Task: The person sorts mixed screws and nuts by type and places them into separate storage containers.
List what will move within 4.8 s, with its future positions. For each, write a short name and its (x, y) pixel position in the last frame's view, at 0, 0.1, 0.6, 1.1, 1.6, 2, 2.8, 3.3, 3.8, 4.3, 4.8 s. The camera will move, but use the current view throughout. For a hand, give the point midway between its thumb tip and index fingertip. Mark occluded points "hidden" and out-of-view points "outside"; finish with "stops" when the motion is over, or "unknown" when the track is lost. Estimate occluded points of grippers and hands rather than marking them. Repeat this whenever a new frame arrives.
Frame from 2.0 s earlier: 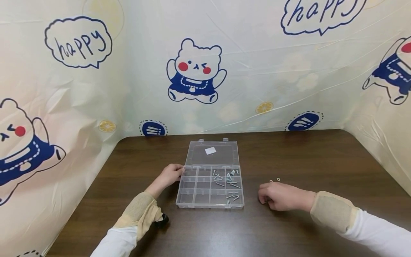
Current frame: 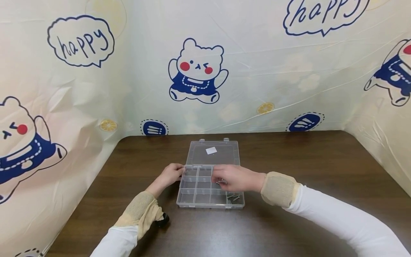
silver screw: hidden hidden hidden hidden hidden (271, 182) (267, 182) (254, 175) (233, 169) (219, 172) (219, 177)
right hand: (212, 183) (214, 183) (231, 182) (251, 182) (265, 182) (267, 184) (265, 185) (250, 178) (230, 171) (217, 173) (215, 176)

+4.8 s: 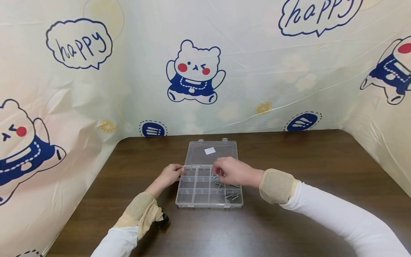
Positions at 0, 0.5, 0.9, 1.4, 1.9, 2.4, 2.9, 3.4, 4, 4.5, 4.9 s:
silver screw: (217, 177) (221, 185) stops
silver screw: (277, 189) (277, 189) (277, 189) (277, 189) (276, 189) (275, 188) (275, 188) (273, 188) (256, 174) (235, 171) (221, 174)
right hand: (213, 176) (226, 176) (233, 178) (250, 178) (263, 182) (268, 190) (269, 191) (271, 190) (254, 178) (234, 174) (219, 176)

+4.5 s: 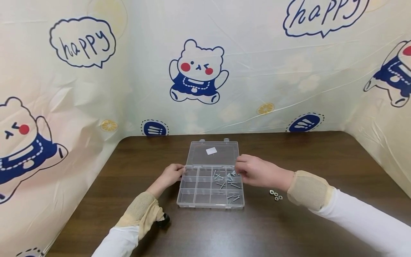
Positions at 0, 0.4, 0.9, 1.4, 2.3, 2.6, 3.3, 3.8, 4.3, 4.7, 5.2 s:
silver screw: (237, 171) (223, 175) (222, 179) (222, 185) (222, 185) (222, 185) (222, 185) (222, 185) hidden hidden hidden
silver hex nut: hidden hidden hidden hidden (267, 182) (266, 182) (256, 179) (236, 179) (219, 186) (223, 203) (223, 203)
right hand: (236, 174) (221, 176) (219, 179) (237, 178) (263, 183) (264, 185) (253, 182) (233, 182) (218, 188) (217, 192) (232, 194)

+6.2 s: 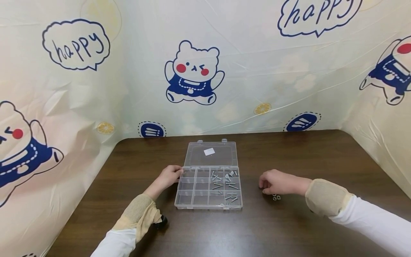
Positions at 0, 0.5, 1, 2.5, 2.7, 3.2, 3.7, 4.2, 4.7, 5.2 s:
large silver hex nut: hidden (267, 192) (257, 188) (213, 198) stops
silver hex nut: (277, 180) (277, 180) (277, 180) (277, 180) (277, 180) (277, 180) (275, 180) (274, 180) (273, 180) (264, 186)
right hand: (257, 190) (263, 193) (253, 191) (219, 197) (225, 199) (240, 199) (259, 187) (270, 181) (269, 182) (261, 188)

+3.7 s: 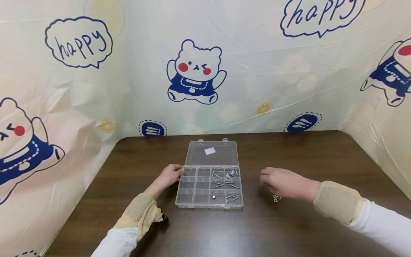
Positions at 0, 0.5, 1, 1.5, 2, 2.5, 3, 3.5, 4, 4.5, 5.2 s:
silver hex nut: (276, 180) (275, 180) (273, 180) (264, 185) (240, 186) (222, 192) (216, 197) stops
right hand: (260, 187) (270, 181) (269, 182) (262, 188) (236, 189) (218, 194) (220, 197) (233, 197) (253, 197) (268, 196) (269, 199)

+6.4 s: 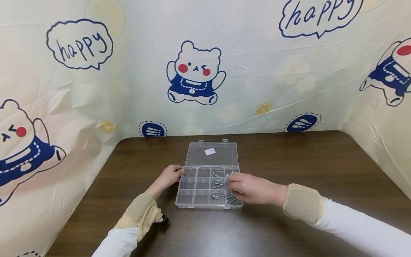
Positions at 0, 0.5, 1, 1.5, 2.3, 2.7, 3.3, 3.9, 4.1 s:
silver hex nut: (230, 190) (220, 191) (220, 192) (220, 192) (220, 192) (220, 192) (220, 192) hidden hidden
silver hex nut: hidden hidden hidden hidden hidden (266, 202) (247, 195) (222, 190) (216, 189)
right hand: (226, 193) (218, 195) (228, 195) (249, 198) (271, 203) (272, 207) (247, 199) (224, 196) (217, 195)

